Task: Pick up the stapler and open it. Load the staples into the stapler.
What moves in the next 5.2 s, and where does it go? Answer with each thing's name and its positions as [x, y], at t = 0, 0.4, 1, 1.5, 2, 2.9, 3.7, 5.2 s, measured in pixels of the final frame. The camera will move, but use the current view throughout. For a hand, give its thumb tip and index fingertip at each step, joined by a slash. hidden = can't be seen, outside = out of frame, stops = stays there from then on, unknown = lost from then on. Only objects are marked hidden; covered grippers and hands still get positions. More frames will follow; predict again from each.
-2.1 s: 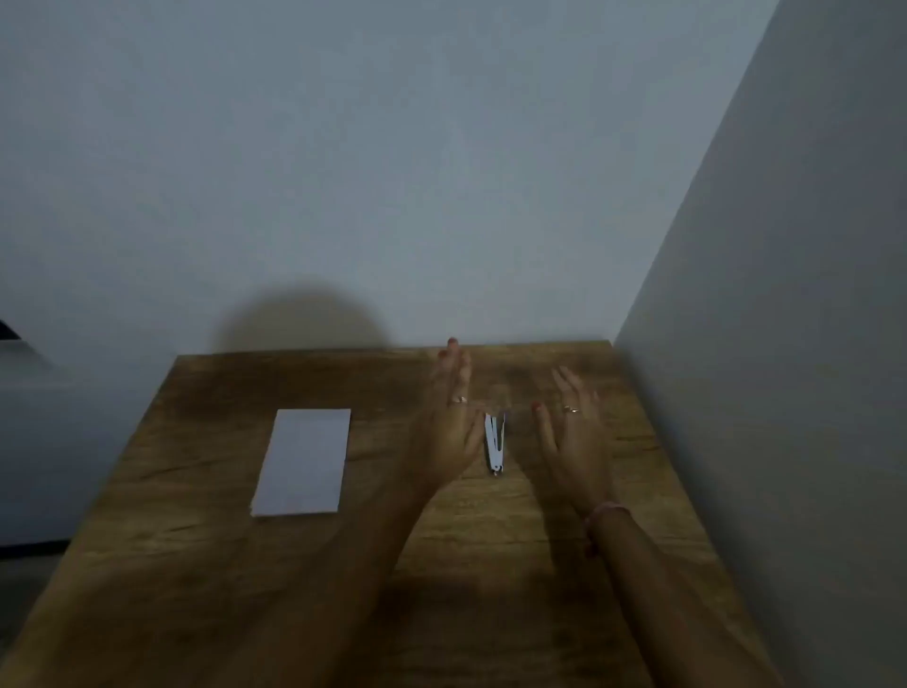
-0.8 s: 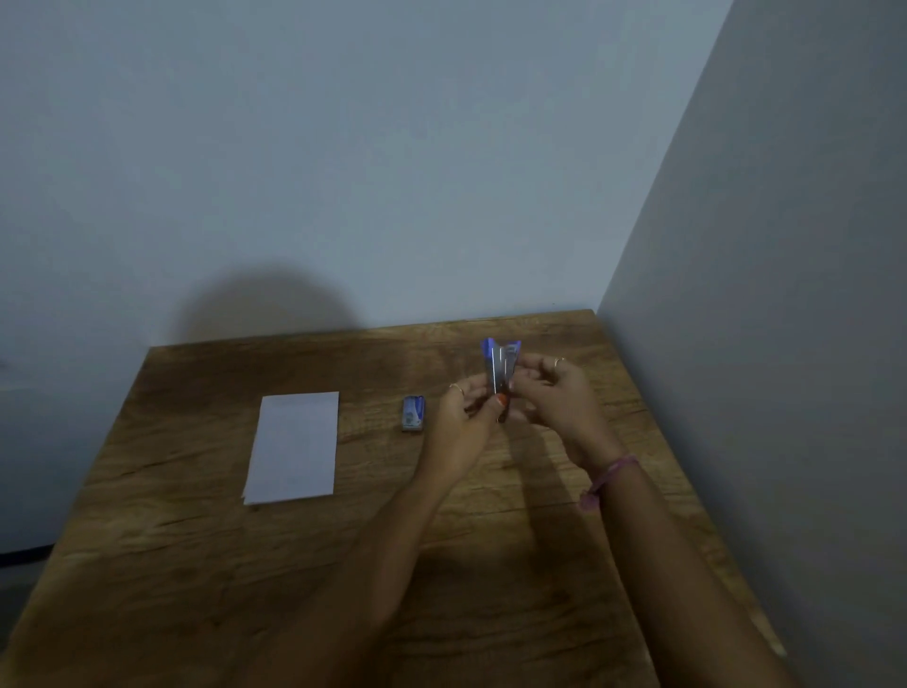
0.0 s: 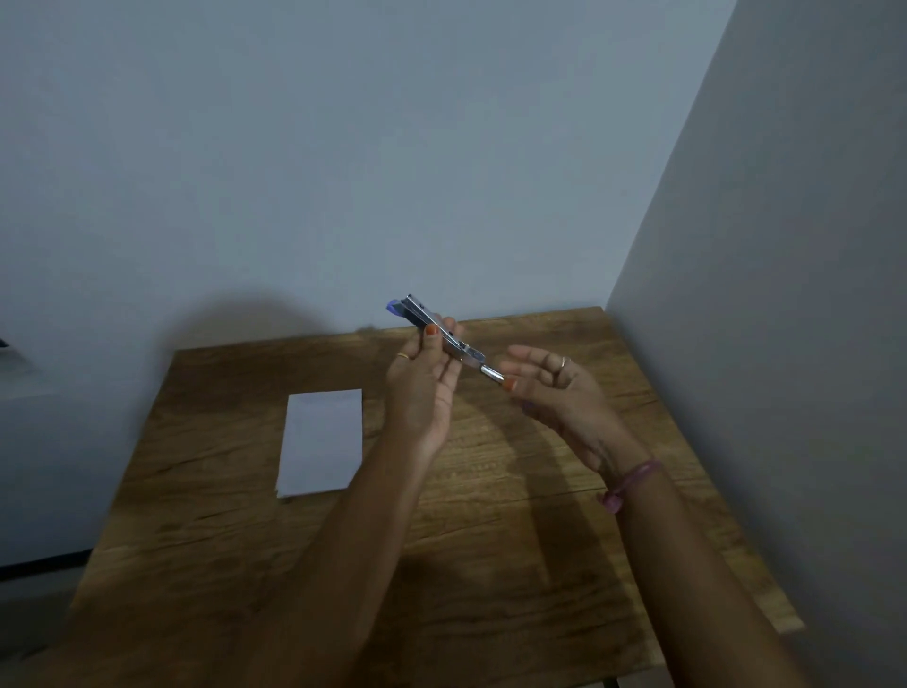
metal stapler with blue tips: [455, 345] [482, 371] [478, 372] [480, 347] [492, 412] [494, 426] [495, 453] [491, 442]
left hand: [436, 330]/[446, 318] [473, 349]/[477, 325] [462, 317]/[476, 314] [432, 319]/[443, 311] [482, 391]/[519, 408] [506, 400]/[522, 403] [507, 427]/[521, 429] [500, 412]/[518, 415]
right hand: [506, 387]/[506, 353] [469, 322]/[459, 310] [465, 329]/[472, 325] [531, 329]/[529, 333] [528, 356]/[517, 350] [527, 370]/[522, 365] [526, 407]/[519, 396] [520, 382]/[517, 374]

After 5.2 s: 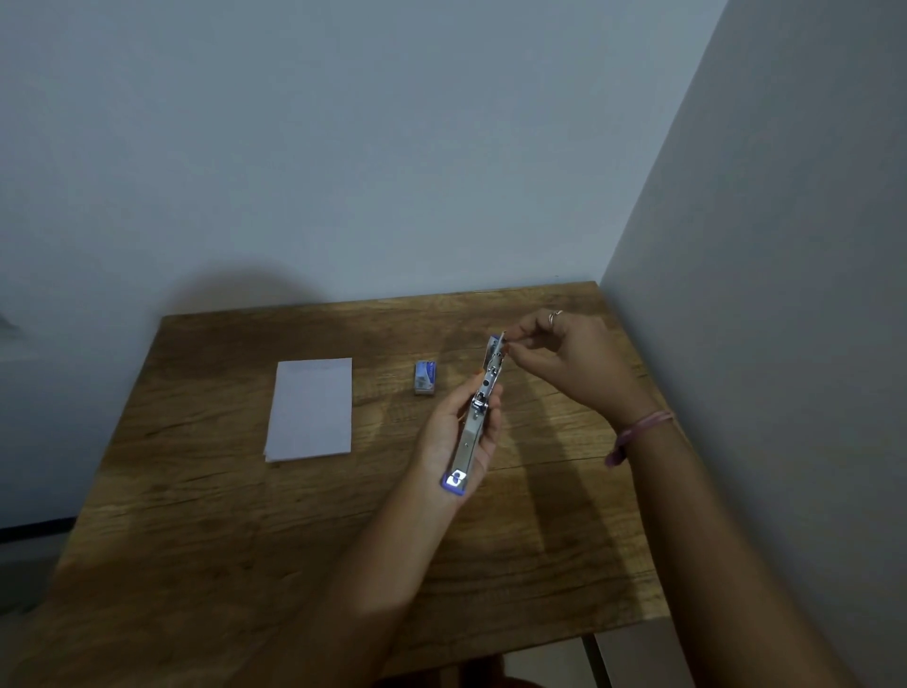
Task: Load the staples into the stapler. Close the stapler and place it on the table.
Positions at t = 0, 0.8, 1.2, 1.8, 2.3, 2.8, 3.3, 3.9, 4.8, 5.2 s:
metal stapler with blue tips: [478, 407] [478, 410] [485, 403] [486, 403] [495, 406] [499, 419] [501, 413] [505, 408] [496, 413] [493, 417]
left hand: [487, 377]/[505, 381] [483, 378]/[500, 381] [488, 376]/[503, 380] [490, 377]/[505, 378] [499, 382]/[510, 382] [500, 391]/[509, 388] [504, 386]/[513, 385] [507, 386]/[514, 387] [500, 387]/[511, 390] [497, 399]/[504, 387]
right hand: [509, 348]/[506, 340] [499, 357]/[498, 353] [501, 352]/[504, 326] [510, 344]/[499, 320] [505, 327]/[486, 331] [510, 339]/[478, 334] [510, 340]/[495, 330] [500, 351]/[474, 340] [505, 368]/[483, 372] [480, 401]/[484, 382]

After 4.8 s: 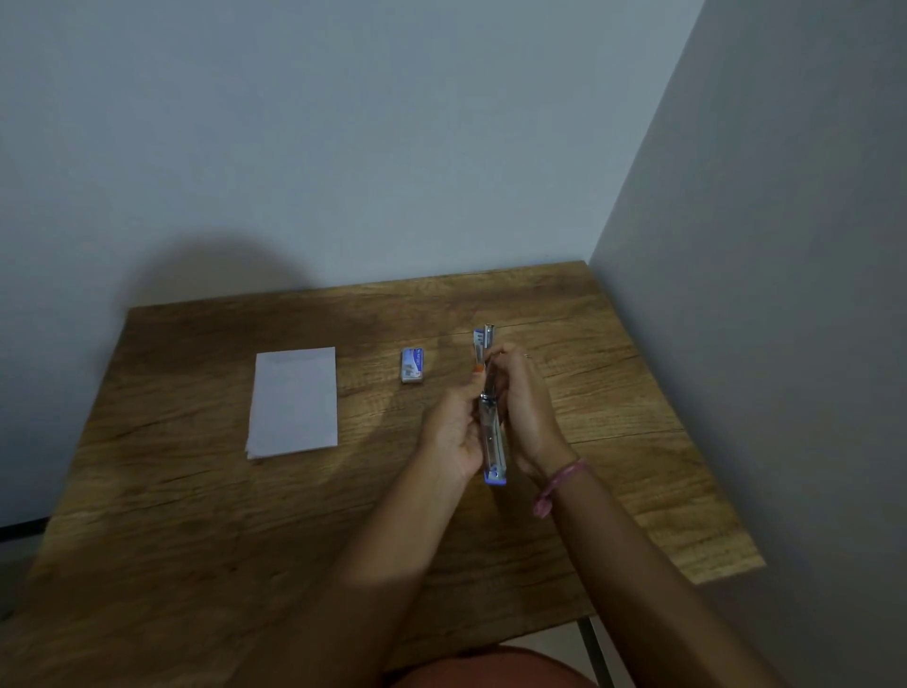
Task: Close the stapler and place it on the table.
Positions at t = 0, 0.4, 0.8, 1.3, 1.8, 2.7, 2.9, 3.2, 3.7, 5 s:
metal stapler with blue tips: [488, 401] [484, 405] [491, 398] [489, 398] [484, 413] [474, 407] [473, 409] [473, 412] [457, 401] [441, 384]
left hand: [490, 375]/[502, 378] [488, 387]/[495, 375] [490, 382]/[503, 377] [483, 382]/[493, 372] [480, 396]/[491, 390] [474, 382]/[483, 374] [471, 384]/[481, 376] [472, 387]/[479, 378] [469, 374]/[483, 374] [449, 397]/[449, 368]
right hand: [495, 354]/[473, 360] [471, 389]/[474, 370] [483, 379]/[482, 373] [484, 380]/[483, 360] [487, 392]/[490, 383] [479, 366]/[466, 400] [480, 372]/[465, 396] [478, 381]/[462, 399] [466, 369]/[453, 381] [498, 420]/[501, 361]

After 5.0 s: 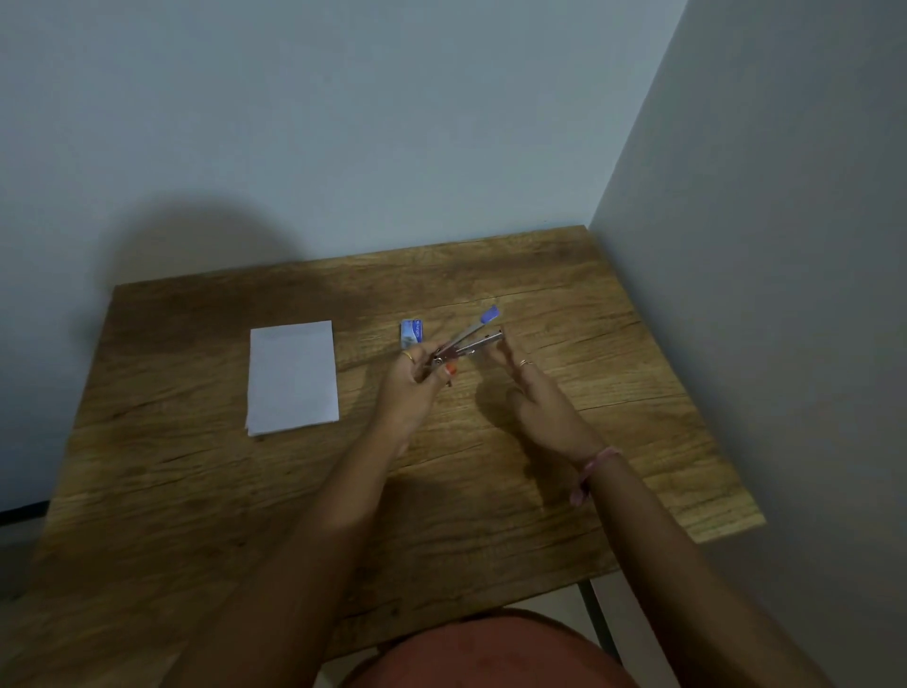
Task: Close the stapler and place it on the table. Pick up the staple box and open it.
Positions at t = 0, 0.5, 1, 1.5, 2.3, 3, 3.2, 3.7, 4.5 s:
metal stapler with blue tips: [442, 355] [443, 352] [453, 354] [473, 379] [486, 356] stops
small blue staple box: [411, 333] [411, 333] [411, 333] [411, 333] [411, 333] [411, 333] [411, 333] [411, 333] [439, 414]
left hand: [451, 368]/[450, 338] [449, 364]/[449, 333] [459, 366]/[456, 337] [481, 370]/[493, 371] [467, 343]/[483, 349] [473, 377]/[473, 360] [471, 378]/[472, 361] [442, 373]/[443, 348] [442, 429]/[436, 391]
right hand: [502, 390]/[503, 329] [547, 368]/[520, 318] [517, 375]/[507, 314] [488, 380]/[481, 370] [492, 375]/[495, 369] [482, 363]/[492, 362] [487, 359]/[493, 362] [523, 366]/[522, 359] [516, 394]/[508, 392]

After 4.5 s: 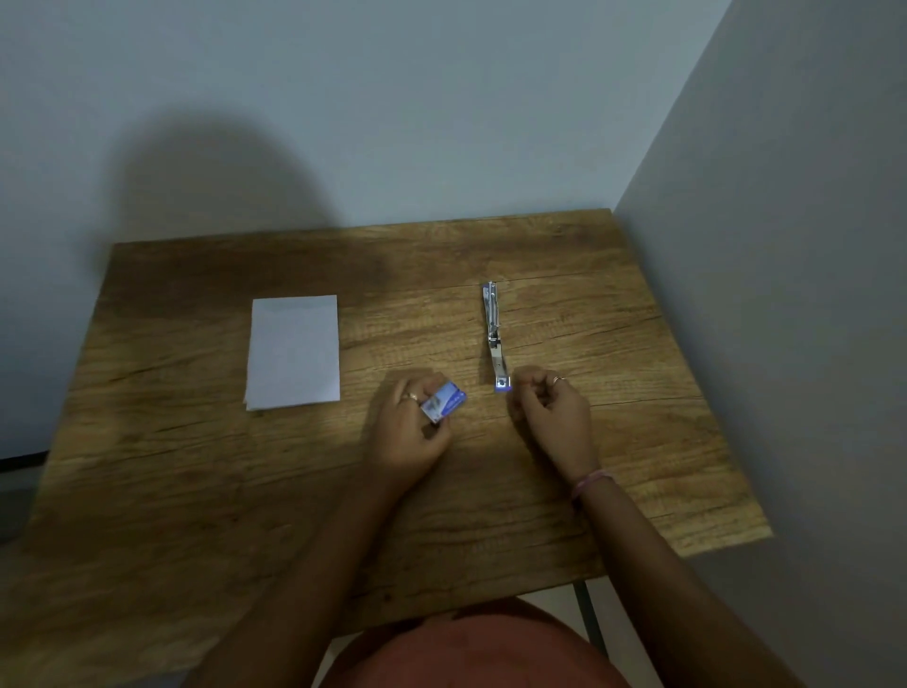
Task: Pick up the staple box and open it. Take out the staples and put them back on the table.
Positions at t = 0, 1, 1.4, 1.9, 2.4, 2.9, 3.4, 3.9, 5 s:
small blue staple box: [442, 401] [457, 420] [453, 422] [425, 432] [456, 413] [459, 414] [459, 412] [473, 414] [473, 414]
left hand: [445, 417]/[441, 377] [432, 441]/[425, 383] [437, 447]/[427, 382] [435, 444]/[427, 382] [443, 440]/[432, 380] [447, 440]/[439, 382] [447, 438]/[437, 378] [455, 435]/[444, 377] [455, 434]/[443, 378]
right hand: [524, 385]/[515, 383] [473, 415]/[482, 428] [473, 426]/[481, 431] [438, 417]/[452, 419] [515, 424]/[521, 439] [578, 400]/[576, 422] [625, 388]/[614, 395] [616, 371]/[628, 353] [598, 358]/[594, 360]

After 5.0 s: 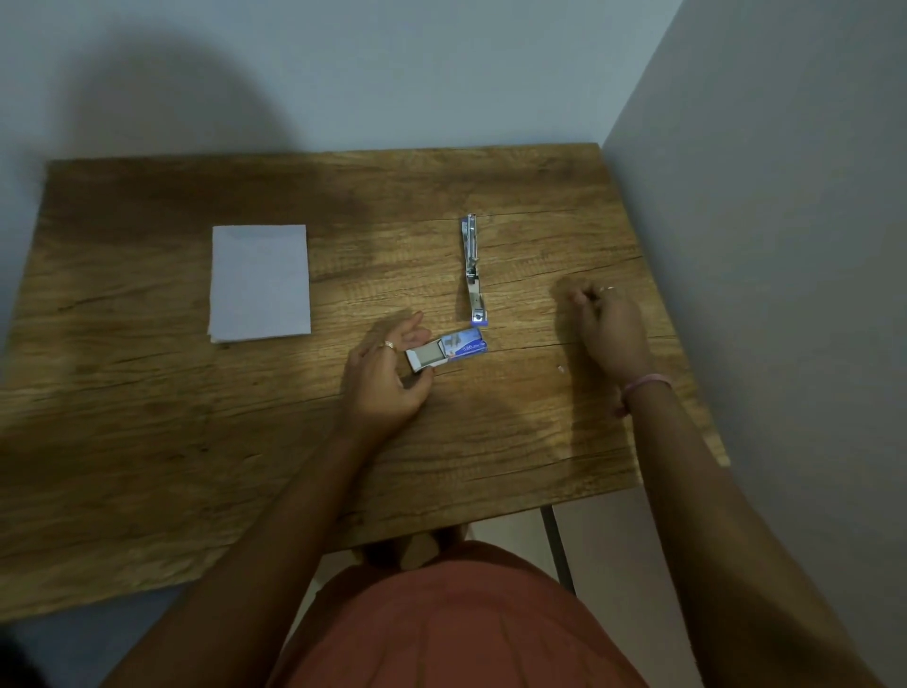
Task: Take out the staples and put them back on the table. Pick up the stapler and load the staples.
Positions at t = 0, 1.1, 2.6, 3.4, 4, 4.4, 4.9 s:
metal stapler with blue tips: [472, 271] [472, 271] [472, 271] [472, 271] [469, 274] [482, 291] [470, 305]
small blue staple box: [449, 348] [446, 348] [400, 318] [373, 259] stops
left hand: [430, 369]/[419, 311] [425, 374]/[417, 315] [412, 333]/[396, 322] [397, 273]/[364, 252] [486, 283]/[461, 284] [506, 301]/[502, 299] [483, 277]/[504, 276]
right hand: [577, 296]/[573, 298] [492, 348]/[497, 343] [568, 364]/[555, 354] [567, 376]/[562, 358] [531, 309]/[527, 300] [519, 283]/[514, 271] [509, 264]/[504, 245]

